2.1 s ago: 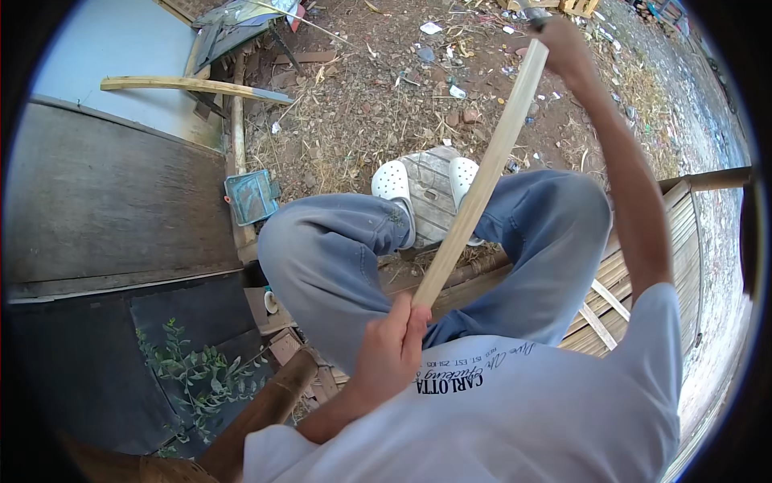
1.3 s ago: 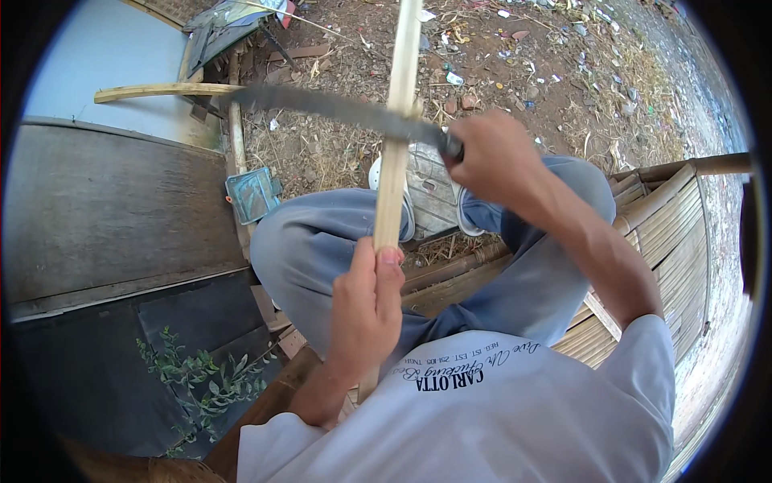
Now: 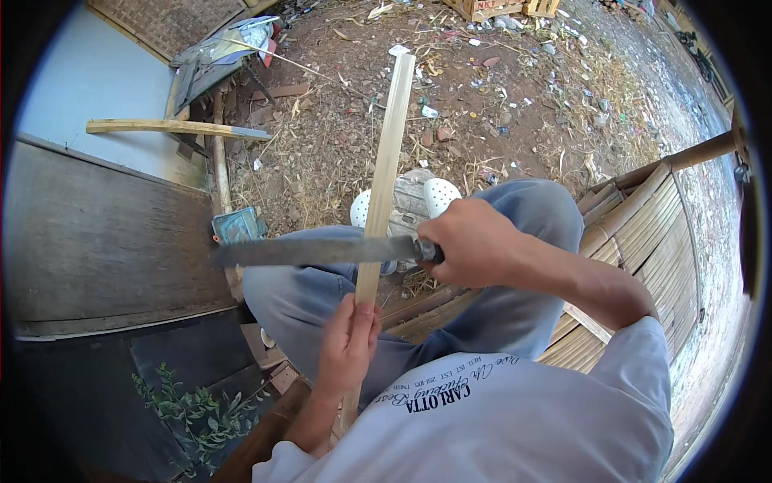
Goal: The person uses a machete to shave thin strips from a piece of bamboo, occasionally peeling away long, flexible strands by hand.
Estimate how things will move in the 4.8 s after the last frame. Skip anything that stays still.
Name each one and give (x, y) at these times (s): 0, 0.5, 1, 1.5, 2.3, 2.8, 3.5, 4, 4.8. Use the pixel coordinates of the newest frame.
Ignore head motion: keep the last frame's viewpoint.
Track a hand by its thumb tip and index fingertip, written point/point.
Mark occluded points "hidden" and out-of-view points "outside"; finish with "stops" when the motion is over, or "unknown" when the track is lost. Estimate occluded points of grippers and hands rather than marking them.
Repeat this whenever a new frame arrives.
pale flat bamboo strip: (378, 217) (381, 238) (366, 216) (390, 217) (394, 216) (380, 205) (331, 235) (357, 218) (321, 126)
machete with black handle: (338, 250) (336, 165) (432, 149) (497, 72) (512, 67) (473, 79) (517, 87) (317, 275) (427, 36)
left hand: (367, 300)/(378, 309) (383, 300)/(384, 304) (350, 311)/(359, 317) (352, 301)/(358, 314) (339, 310)/(347, 324) (352, 293)/(357, 307) (321, 321)/(333, 341) (335, 320)/(342, 340) (308, 159)/(351, 167)
right hand: (430, 258)/(438, 246) (419, 203)/(431, 197) (425, 180)/(448, 185) (453, 97)/(461, 117) (471, 95)/(462, 104) (453, 151)/(462, 156) (511, 91)/(523, 106) (421, 247)/(426, 237) (397, 61)/(380, 88)

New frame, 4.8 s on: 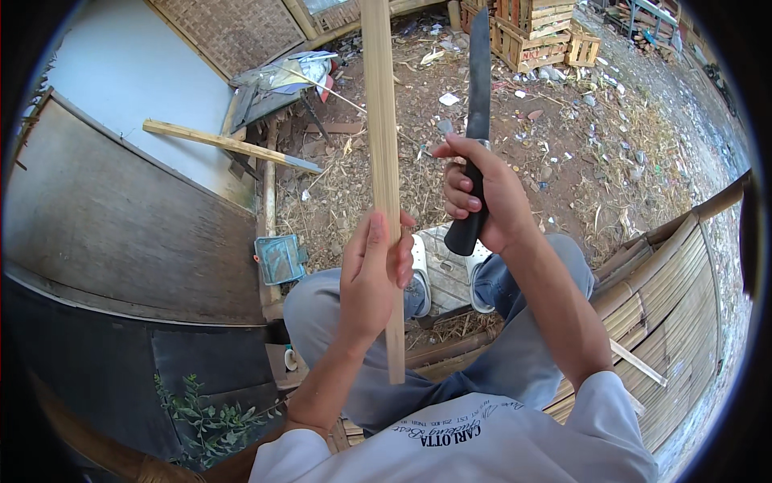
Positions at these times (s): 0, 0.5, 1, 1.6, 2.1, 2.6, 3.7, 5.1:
pale flat bamboo strip: (386, 181) (278, 197) (302, 181) (441, 186) (429, 188) hidden (432, 225) (380, 258)
machete with black handle: (479, 109) (426, 145) (449, 154) (491, 180) (496, 243) (510, 241) (450, 146) (383, 165)
left hand: (373, 209)/(407, 220) (298, 203)/(308, 177) (293, 231)/(278, 205) (304, 260)/(288, 246) (435, 328)/(433, 309) (436, 318)/(434, 300) (397, 263)/(394, 273) (361, 300)/(360, 300)
right hand: (453, 131)/(437, 151) (419, 209)/(417, 213) (444, 200)/(445, 198) (454, 178)/(459, 180) (449, 174)/(453, 177) (468, 177)/(470, 180) (453, 172)/(462, 154) (440, 217)/(449, 215)

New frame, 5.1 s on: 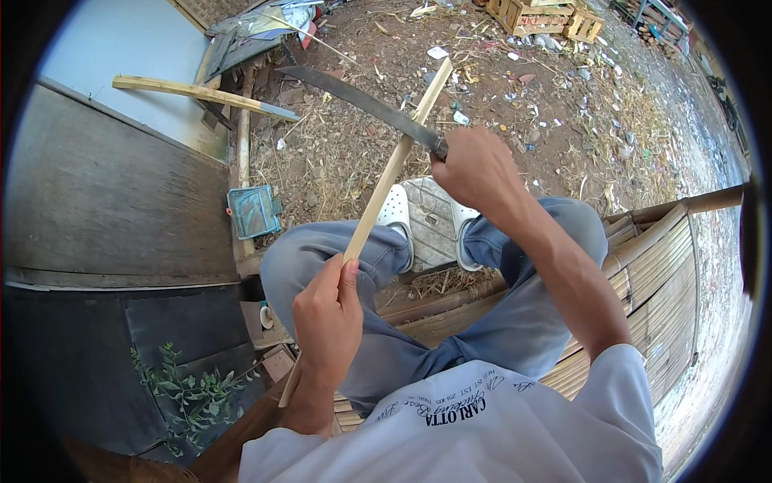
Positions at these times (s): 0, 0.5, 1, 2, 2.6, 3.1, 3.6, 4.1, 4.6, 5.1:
pale flat bamboo strip: (372, 211) (380, 199) (398, 199) (409, 166) (434, 205) (375, 197) (395, 212) (385, 196) (380, 193) (422, 203)
machete with black handle: (376, 107) (406, 88) (497, 66) (326, 208) (489, 74) (320, 253) (362, 124) (329, 282) (336, 268) (538, 57)
left hand: (350, 260)/(348, 259) (347, 288)/(344, 286) (362, 290)/(363, 297) (377, 229)/(370, 239) (386, 334)/(393, 342) (361, 258)/(386, 273) (386, 277)/(401, 296) (357, 307)/(379, 332) (337, 335)/(353, 361) (356, 348)/(369, 370)
right hand: (439, 168)/(447, 167) (457, 142)/(468, 146) (481, 109)/(487, 131) (406, 235)/(413, 221) (489, 117)/(496, 128) (407, 263)/(416, 248) (425, 184)/(433, 177) (423, 259)/(425, 245) (424, 245)/(424, 227) (508, 80)/(520, 99)

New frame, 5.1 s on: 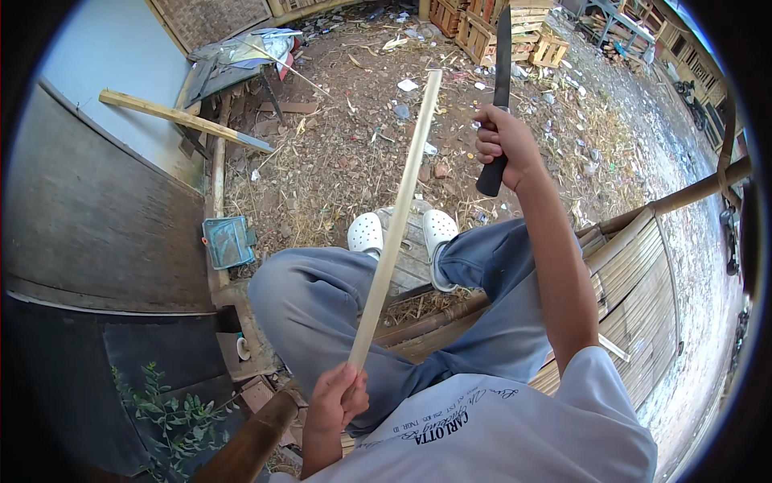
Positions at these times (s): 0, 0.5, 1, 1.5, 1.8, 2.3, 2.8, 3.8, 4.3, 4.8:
pale flat bamboo strip: (399, 220) (365, 197) (376, 197) (362, 212) (352, 233) (363, 222) (359, 227) (378, 249) (370, 233) (372, 211)
machete with black handle: (502, 82) (411, 135) (324, 227) (303, 280) (311, 214) (301, 270) (294, 289) (340, 166) (316, 259) (439, 130)
left hand: (344, 359)/(357, 380) (346, 244)/(382, 235) (377, 245)/(385, 235) (366, 278)/(366, 274) (363, 277)/(367, 282) (353, 268)/(369, 282) (367, 284)/(368, 295) (380, 327)/(382, 337) (354, 364)/(362, 376) (352, 356)/(364, 363)
right hand: (476, 105)/(487, 121) (401, 155)/(408, 175) (400, 254)/(406, 246) (394, 278)/(397, 258) (391, 241)/(396, 233) (390, 275)/(395, 260) (388, 288)/(387, 272) (405, 214)/(412, 212) (406, 236)/(411, 230) (422, 158)/(419, 179)

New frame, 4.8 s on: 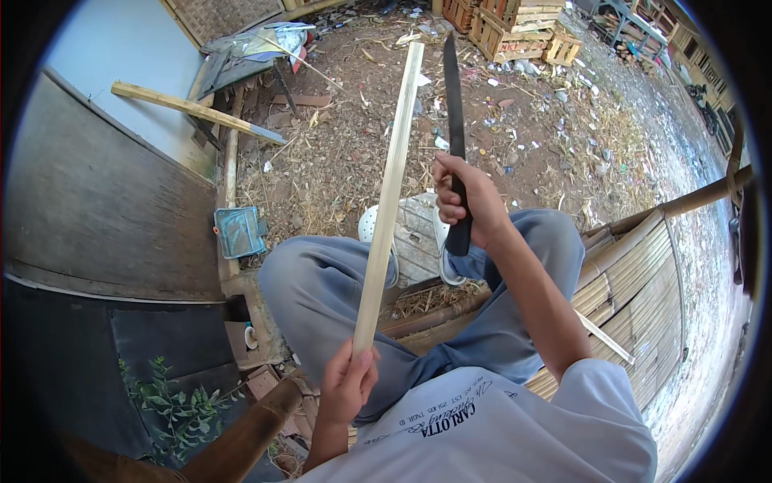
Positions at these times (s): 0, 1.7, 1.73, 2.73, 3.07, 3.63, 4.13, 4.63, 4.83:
pale flat bamboo strip: (388, 205) (372, 165) (373, 166) (414, 185) (413, 232) (397, 246) (405, 246) stops
machete with black handle: (456, 127) (437, 108) (435, 103) (418, 122) (446, 179) (394, 235) (367, 239) (366, 246) (384, 246)
left hand: (364, 347)/(376, 355) (385, 183)/(391, 152) (388, 185)/(395, 156) (412, 189)/(394, 149) (401, 220)/(394, 206) (344, 228)/(368, 236) (350, 234)/(369, 253) (358, 238)/(364, 264) (358, 240)/(364, 267)
right hand: (438, 154)/(436, 174) (412, 177)/(410, 183) (412, 179)/(410, 185) (413, 196)/(415, 182) (432, 228)/(436, 223) (408, 264)/(396, 279) (385, 297)/(390, 295) (388, 291)/(390, 287) (385, 293)/(392, 296)

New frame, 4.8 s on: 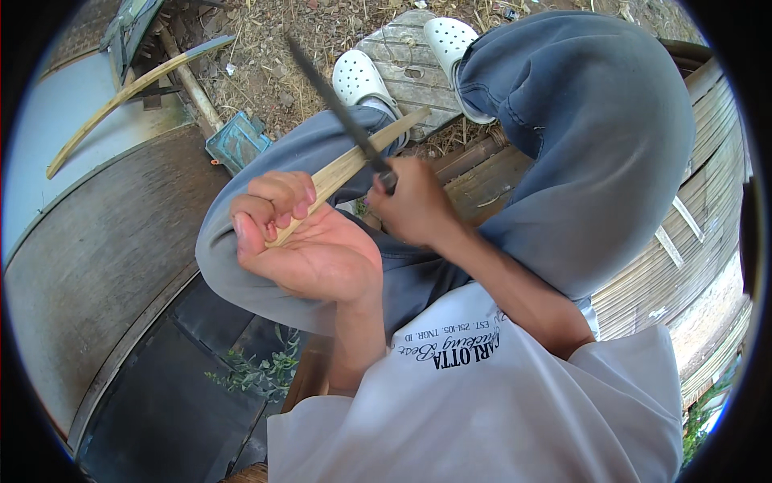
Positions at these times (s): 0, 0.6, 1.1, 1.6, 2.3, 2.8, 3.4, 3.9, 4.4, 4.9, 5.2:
pale flat bamboo strip: (344, 167) (341, 183) (346, 174) (347, 169) (336, 174) (337, 181) (334, 190) (339, 188) (333, 190) (340, 187) (346, 184)
machete with black handle: (347, 121) (406, 121) (400, 114) (391, 118) (386, 124) (385, 126) (380, 126) (382, 133) (359, 135) (379, 133) (379, 137)
left hand: (239, 220)/(279, 240) (228, 247)/(274, 251) (237, 246)/(277, 252) (229, 234)/(274, 239) (224, 235)/(268, 239) (230, 243)/(274, 248) (230, 256)/(266, 259) (241, 240)/(281, 247) (229, 246)/(272, 252) (243, 242)/(285, 247) (248, 238)/(294, 243)
right hand: (373, 188)/(385, 187) (416, 122)/(407, 132) (409, 123)/(403, 139) (400, 130)/(395, 148) (394, 138)/(392, 159) (390, 141)/(383, 168) (386, 140)/(379, 169) (389, 150)/(382, 184) (376, 160)/(374, 192) (387, 149)/(383, 183) (387, 158)/(382, 194)

